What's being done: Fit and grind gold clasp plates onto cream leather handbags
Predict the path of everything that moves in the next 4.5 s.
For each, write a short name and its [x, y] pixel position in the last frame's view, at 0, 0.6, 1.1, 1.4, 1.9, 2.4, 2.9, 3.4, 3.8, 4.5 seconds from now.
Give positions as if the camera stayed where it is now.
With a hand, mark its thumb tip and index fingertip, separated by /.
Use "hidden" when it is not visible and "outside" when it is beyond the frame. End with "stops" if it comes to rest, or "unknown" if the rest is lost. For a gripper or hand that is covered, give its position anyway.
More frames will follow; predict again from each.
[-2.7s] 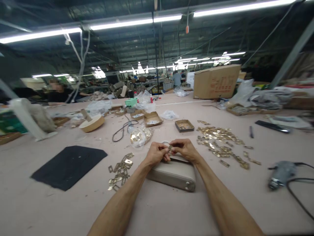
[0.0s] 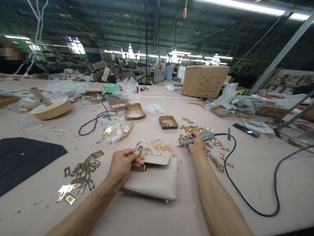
cream leather handbag: [153, 178] [153, 178] [153, 178] [154, 178] [152, 183] [150, 186] [149, 186] [148, 187] [148, 187] [151, 182]
gold clasp plate: [140, 150] [141, 150] [141, 150] [142, 150] [142, 155] [143, 157] [142, 158] [141, 160] [143, 160] [144, 153]
grey corded rotary tool: [198, 138] [197, 138] [197, 138] [198, 139] [187, 136] [165, 148] [156, 152] [144, 163] [147, 162] [186, 144]
left hand: [143, 152]/[141, 153] [143, 153]/[142, 153] [143, 153]/[142, 154] [143, 153]/[142, 153] [142, 157]/[144, 164] [143, 160]/[144, 167] [141, 161]/[143, 167] [140, 163]/[143, 168] [142, 162]/[143, 169] [145, 161]/[145, 164]
right hand: [195, 129]/[196, 134] [194, 129]/[195, 135] [195, 129]/[196, 135] [195, 128]/[196, 135] [183, 126]/[187, 128] [165, 134]/[168, 135] [159, 136]/[162, 137] [145, 147]/[151, 152] [143, 153]/[149, 157] unknown

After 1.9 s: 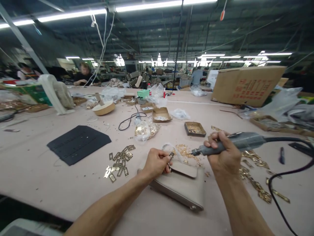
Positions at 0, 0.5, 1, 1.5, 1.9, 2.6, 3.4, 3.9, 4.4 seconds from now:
grey corded rotary tool: [230, 144] [215, 149] [209, 150] [203, 156] [201, 156] [222, 152] [236, 150] [232, 152] hidden
left hand: [172, 157]/[173, 164] [172, 160]/[173, 166] [170, 161]/[172, 167] [170, 162]/[172, 167] [171, 162]/[173, 168] [174, 161]/[174, 164] [179, 159]/[178, 159] stops
right hand: [220, 134]/[224, 137] [201, 139]/[203, 140] [195, 140]/[197, 141] [181, 148]/[186, 153] [180, 152]/[185, 157] unknown

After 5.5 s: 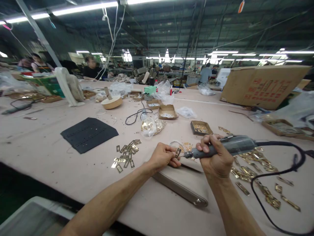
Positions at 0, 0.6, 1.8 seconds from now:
grey corded rotary tool: [222, 147] [210, 151] [220, 147]
right hand: [212, 138]/[216, 141] [196, 141]/[197, 145] [214, 142]/[212, 144]

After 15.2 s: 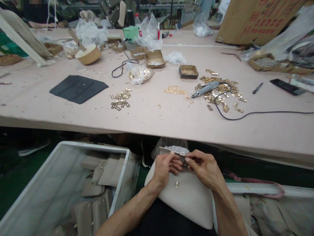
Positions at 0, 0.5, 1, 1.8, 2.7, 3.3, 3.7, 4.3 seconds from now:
cream leather handbag: [183, 191] [184, 192] [184, 194] [183, 192] [195, 187] [191, 204] stops
gold clasp plate: [186, 163] [187, 165] [185, 162] [184, 166] [189, 167] [193, 168] [192, 167] [192, 166]
left hand: [177, 153]/[180, 159] [185, 155]/[185, 161] [186, 161]/[184, 164] [186, 166]/[184, 168] [201, 169]/[194, 160] [197, 167]/[197, 165] [194, 165]/[194, 163] [194, 163]/[196, 170]
right hand: [186, 159]/[184, 160] [187, 162]/[186, 165] [188, 158]/[185, 157] [182, 159]/[182, 158] [202, 166]/[197, 169] [198, 163]/[193, 161] [197, 165]/[192, 162] [194, 162]/[191, 163]

